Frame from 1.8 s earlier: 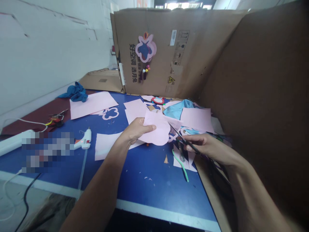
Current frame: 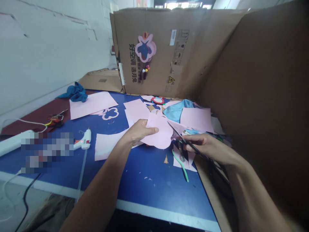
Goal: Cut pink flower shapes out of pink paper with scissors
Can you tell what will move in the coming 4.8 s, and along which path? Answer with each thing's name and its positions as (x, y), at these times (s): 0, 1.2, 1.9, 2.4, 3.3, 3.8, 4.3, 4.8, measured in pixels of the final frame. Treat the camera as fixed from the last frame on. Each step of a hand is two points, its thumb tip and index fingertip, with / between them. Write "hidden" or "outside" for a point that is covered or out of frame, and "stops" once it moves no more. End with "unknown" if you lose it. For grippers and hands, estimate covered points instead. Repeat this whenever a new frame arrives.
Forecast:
pink paper with scalloped edge: (160, 131) (160, 133) (161, 112) (155, 114) stops
black-handled scissors: (183, 140) (184, 143) (180, 131) (174, 133) stops
left hand: (160, 131)/(160, 129) (160, 134)/(160, 131) (155, 115)/(155, 115) (157, 119)/(153, 117) (158, 118)/(154, 114) (159, 118)/(156, 114) (158, 118)/(155, 114) (156, 118)/(154, 114)
right hand: (183, 148)/(174, 139) (186, 150)/(178, 142) (179, 136)/(173, 129) (171, 138)/(168, 129) stops

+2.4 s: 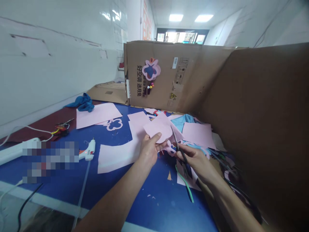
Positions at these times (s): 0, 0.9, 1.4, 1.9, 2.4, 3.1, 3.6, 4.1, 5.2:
right hand: (176, 153)/(172, 143) (176, 153)/(171, 143) (177, 153)/(172, 143) (178, 153)/(173, 143) (178, 154)/(173, 145) (179, 155)/(173, 146) (179, 156)/(173, 147) (180, 156)/(174, 147) (180, 156)/(173, 150)

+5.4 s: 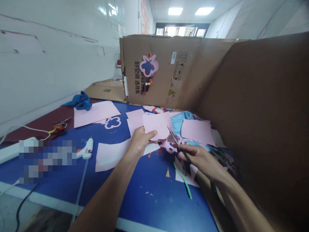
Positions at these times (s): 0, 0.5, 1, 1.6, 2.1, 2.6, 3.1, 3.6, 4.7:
left hand: (159, 132)/(158, 126) (159, 132)/(158, 127) (159, 132)/(158, 127) (162, 132)/(159, 126) (161, 132)/(158, 126) (165, 133)/(160, 128) (166, 134)/(162, 127) stops

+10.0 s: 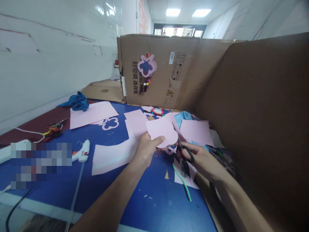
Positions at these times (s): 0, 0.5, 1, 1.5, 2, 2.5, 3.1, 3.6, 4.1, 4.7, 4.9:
pink paper with scalloped edge: (163, 130) (163, 130) (163, 130) (162, 130) (161, 131) (161, 131) (161, 132) (159, 131) (157, 129) stops
black-handled scissors: (182, 148) (182, 148) (182, 148) (182, 148) (180, 149) (180, 149) (180, 149) (179, 147) (175, 147) stops
left hand: (167, 138)/(164, 127) (166, 137)/(164, 128) (166, 137)/(164, 129) (166, 137)/(163, 127) (163, 133)/(160, 126) (163, 132)/(160, 126) (163, 133)/(160, 127) (162, 133)/(159, 127) (158, 131)/(157, 125) stops
right hand: (180, 150)/(174, 151) (181, 151)/(173, 146) (180, 151)/(172, 145) (179, 151)/(171, 144) (178, 152)/(171, 144) (178, 152)/(171, 144) (178, 152)/(170, 144) (176, 151)/(172, 139) (173, 151)/(169, 151) (170, 148)/(164, 141) (171, 148)/(164, 143)

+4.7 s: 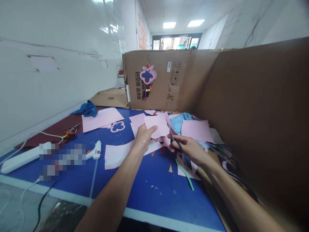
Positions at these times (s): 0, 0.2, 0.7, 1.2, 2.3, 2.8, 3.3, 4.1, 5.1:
right hand: (172, 142)/(166, 138) (172, 143)/(167, 140) (170, 146)/(166, 141) (170, 146)/(166, 142) (170, 146)/(166, 143) (170, 147)/(167, 145) (170, 146)/(168, 147) (170, 147)/(168, 147) (171, 147)/(167, 142)

